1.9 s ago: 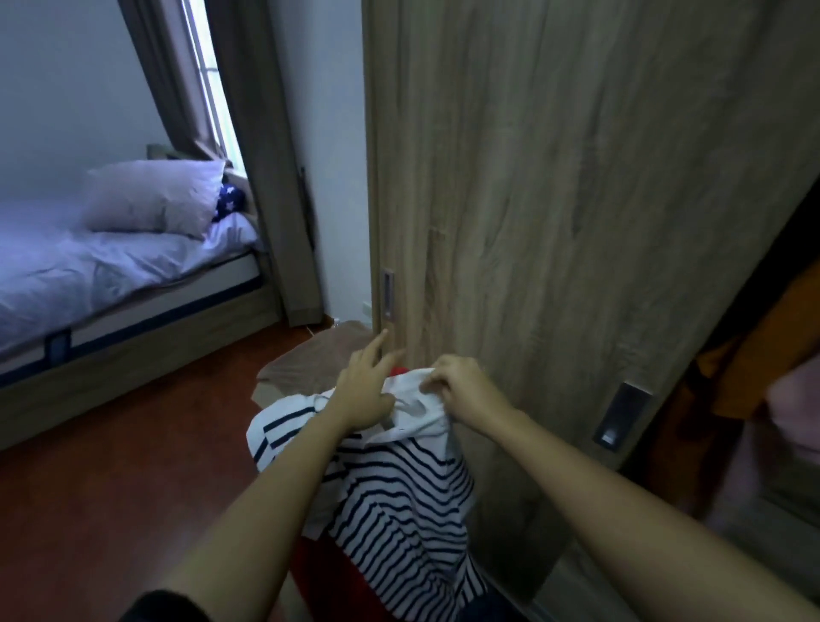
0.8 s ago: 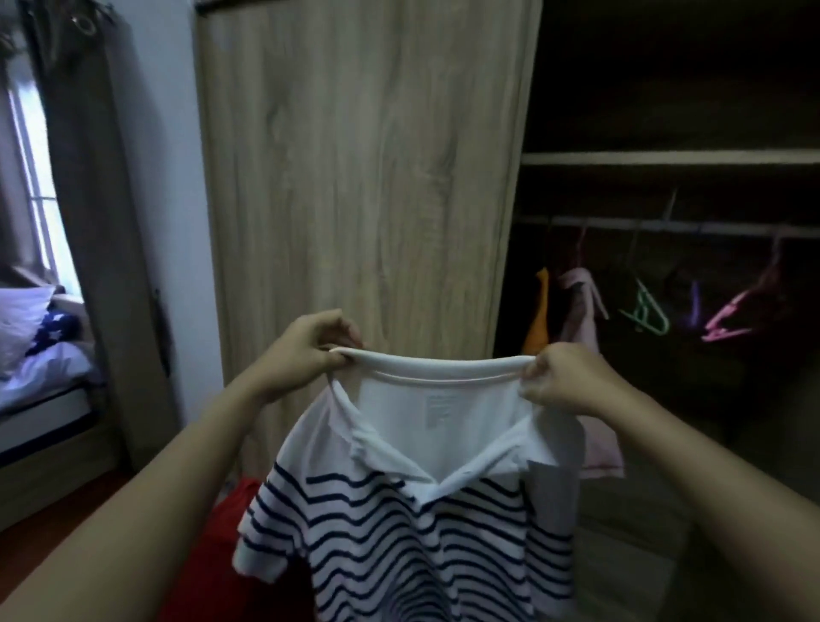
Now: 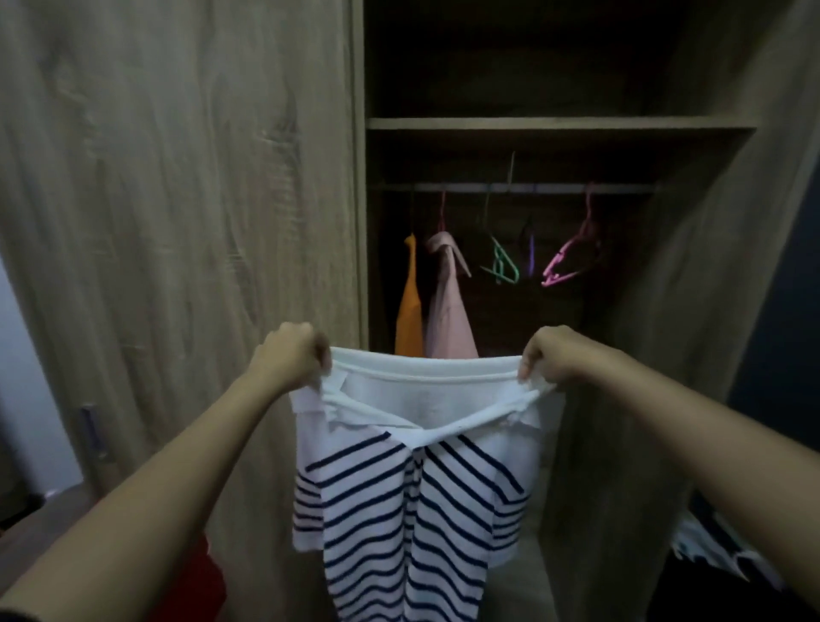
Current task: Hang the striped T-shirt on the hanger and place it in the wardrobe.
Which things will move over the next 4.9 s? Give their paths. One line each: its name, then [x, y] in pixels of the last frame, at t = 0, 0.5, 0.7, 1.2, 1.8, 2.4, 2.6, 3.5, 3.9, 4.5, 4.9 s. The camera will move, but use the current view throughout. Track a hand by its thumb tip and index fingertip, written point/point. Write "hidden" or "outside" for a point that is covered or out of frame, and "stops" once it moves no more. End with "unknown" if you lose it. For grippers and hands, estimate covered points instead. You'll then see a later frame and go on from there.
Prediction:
white and navy striped shirt: [413, 494] [497, 450] [560, 443] [633, 390] [585, 394] [542, 462] [544, 478] [524, 486] [552, 473] [546, 494] [507, 500]
green plastic hanger: [500, 260] [500, 260] [500, 260] [499, 260] [488, 243] [441, 308] [427, 344] [448, 357] [463, 323] [521, 340] [496, 371]
left hand: [321, 367]/[330, 369] [414, 317]/[431, 321] [475, 286]/[477, 281] [506, 235]/[479, 245] [495, 233]/[490, 242] [429, 310]/[417, 316] [409, 359]/[399, 370] [428, 388]/[416, 365] [476, 480]/[473, 447] [404, 441]/[418, 416] [423, 370]/[422, 352]
right hand: [540, 376]/[521, 379] [602, 314]/[566, 317] [597, 298]/[572, 302] [618, 286]/[600, 290] [593, 292]/[574, 284] [554, 337]/[552, 324] [568, 348]/[566, 331] [476, 323]/[488, 321] [502, 294]/[518, 303] [563, 321]/[574, 320] [538, 341]/[548, 344]

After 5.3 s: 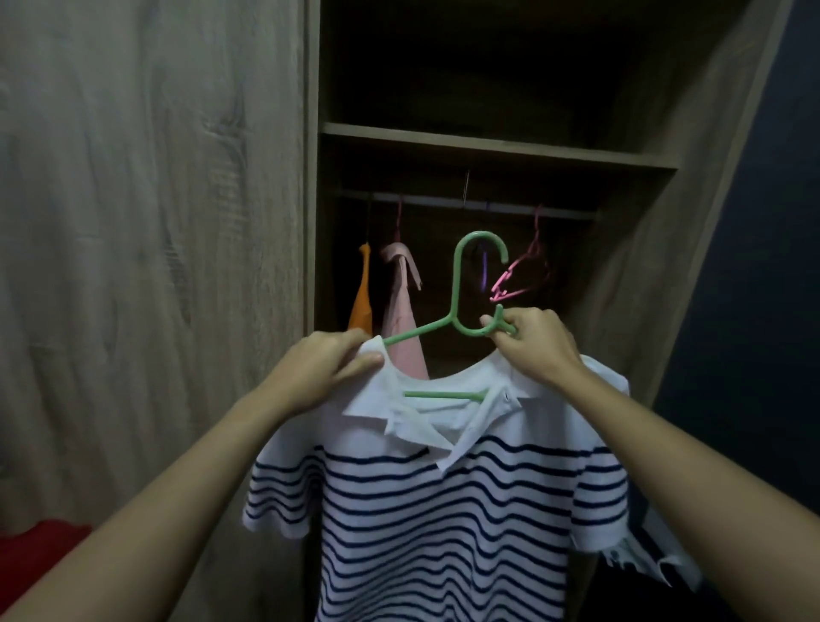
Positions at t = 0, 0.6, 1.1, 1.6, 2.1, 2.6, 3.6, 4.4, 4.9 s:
white and navy striped shirt: [442, 500] [422, 495] [393, 490] [419, 481] [385, 478] [390, 476] [400, 464] [472, 404] [452, 335]
green plastic hanger: [455, 340] [430, 324] [408, 334] [406, 314] [392, 302] [405, 300] [429, 312] [465, 265] [445, 219]
left hand: [384, 356]/[368, 358] [378, 331]/[375, 325] [348, 336]/[352, 323] [344, 333]/[348, 309] [347, 308]/[342, 271] [348, 316]/[340, 289] [363, 343]/[356, 344] [428, 295]/[424, 279] [411, 291]/[413, 270]
right hand: [483, 318]/[507, 347] [475, 315]/[483, 316] [500, 326]/[482, 338] [507, 296]/[495, 304] [503, 303]/[493, 309] [496, 320]/[498, 322] [444, 321]/[457, 309] [454, 290]/[452, 286] [444, 244]/[441, 243]

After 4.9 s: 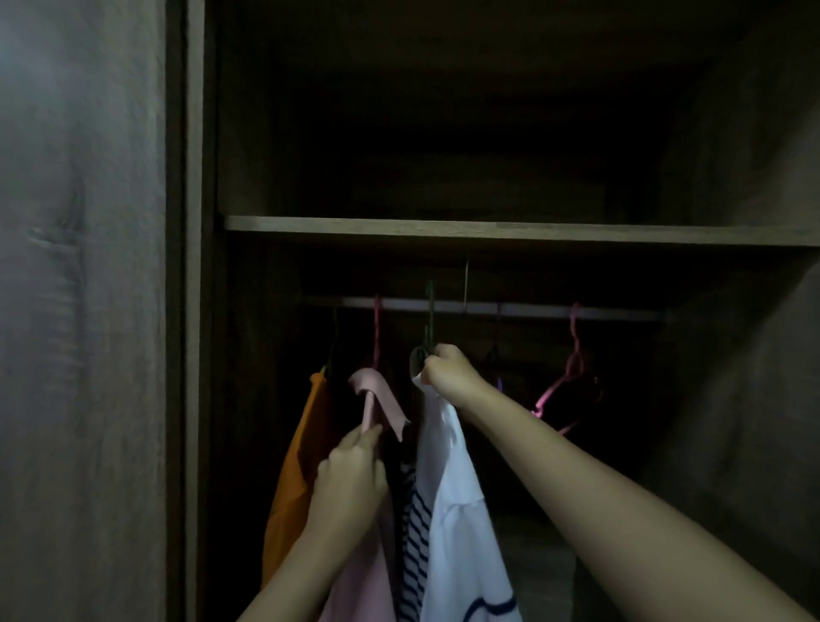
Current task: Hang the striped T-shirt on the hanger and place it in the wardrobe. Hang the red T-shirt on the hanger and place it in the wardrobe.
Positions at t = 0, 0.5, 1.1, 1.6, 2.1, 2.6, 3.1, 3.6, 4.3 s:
white and navy striped shirt: [448, 526] [448, 533] [438, 592] stops
left hand: [373, 454]/[380, 415] [381, 444]/[382, 397] outside outside outside unknown
right hand: [429, 372]/[423, 373] [423, 370]/[420, 372] outside/[9, 619] outside outside outside outside outside outside

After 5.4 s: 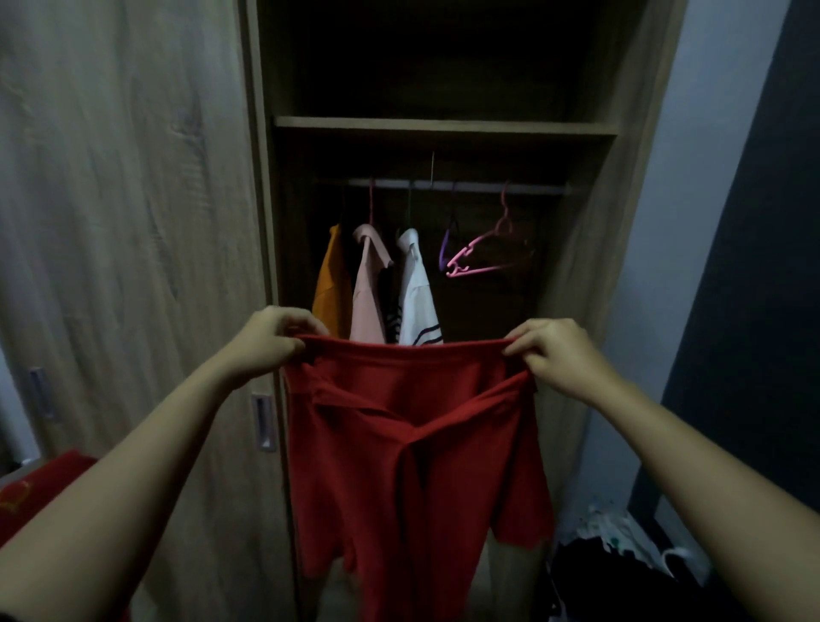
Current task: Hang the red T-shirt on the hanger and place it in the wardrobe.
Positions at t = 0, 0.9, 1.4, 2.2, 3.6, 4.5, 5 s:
red shirt with yellow collar trim: [413, 468] [450, 430] [476, 361] [470, 374] [458, 427] [447, 434] [420, 409]
purple plastic hanger: [445, 247] [445, 247] [440, 244] [420, 236] [399, 319] [449, 331] [450, 313]
left hand: [295, 346]/[326, 335] [390, 289]/[404, 289] [446, 213]/[434, 215] [416, 223]/[412, 220] [356, 322]/[349, 318] [400, 341]/[398, 331] [391, 317]/[381, 320]
right hand: [529, 351]/[500, 351] [503, 300]/[482, 294] [495, 273]/[479, 264] [504, 294]/[489, 283] [413, 283]/[425, 289] [466, 315]/[465, 314] [469, 298]/[466, 297]

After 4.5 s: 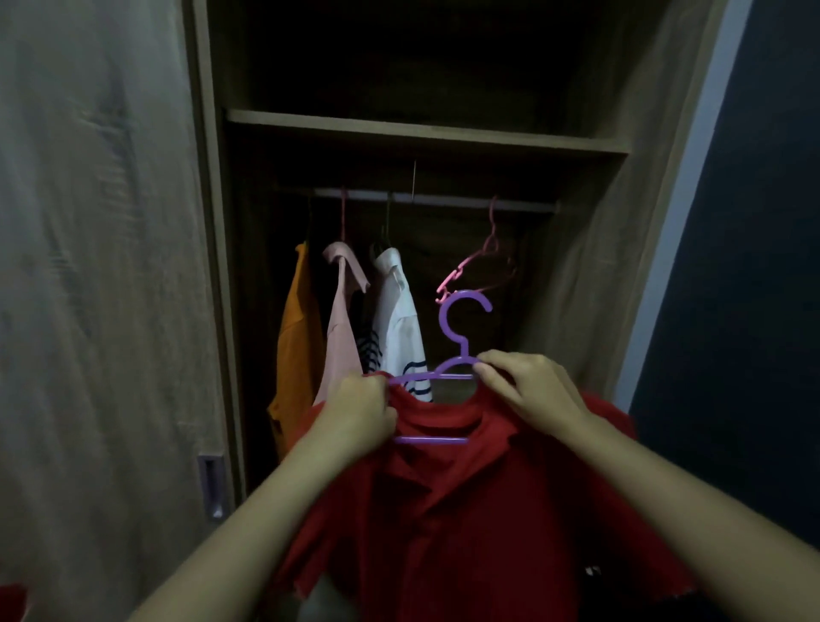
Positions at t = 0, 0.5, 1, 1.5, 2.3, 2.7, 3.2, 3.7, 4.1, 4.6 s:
red shirt with yellow collar trim: [468, 519] [436, 493] [408, 465] [410, 461] [448, 424] [419, 409] [429, 379] [464, 348] [461, 360] [434, 346]
purple plastic hanger: [455, 378] [461, 357] [430, 320] [437, 310] [459, 318] [437, 310] [448, 251] [436, 219] [436, 231] [430, 228]
pink plastic hanger: [477, 269] [477, 269] [477, 269] [477, 269] [477, 269] [479, 262] [509, 261] [502, 268] [497, 249] [510, 280]
left hand: [399, 396]/[393, 380] [395, 375]/[375, 369] [326, 304]/[342, 314] [357, 325]/[343, 322] [447, 358]/[447, 354] [427, 348]/[431, 348] [454, 268]/[452, 280] [456, 235]/[448, 243] [464, 252]/[445, 252] [376, 319]/[369, 295]
right hand: [485, 365]/[476, 358] [489, 345]/[477, 338] [532, 325]/[525, 343] [528, 323]/[513, 317] [475, 271]/[494, 254] [450, 261]/[457, 264] [492, 269]/[491, 272] [500, 278]/[493, 273] [484, 262]/[499, 238] [452, 331]/[463, 321]

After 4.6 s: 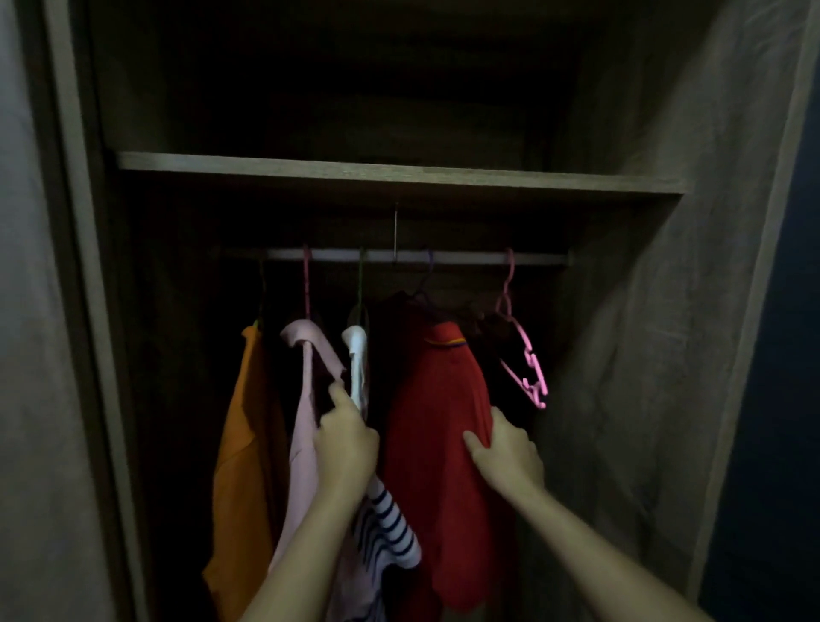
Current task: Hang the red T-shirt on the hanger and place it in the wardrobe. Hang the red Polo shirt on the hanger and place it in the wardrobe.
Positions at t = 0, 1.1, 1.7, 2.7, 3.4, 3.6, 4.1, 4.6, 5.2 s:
white and navy striped shirt: [378, 507] [366, 482] stops
left hand: [358, 429]/[345, 394] outside unknown
right hand: [464, 436]/[476, 418] outside unknown

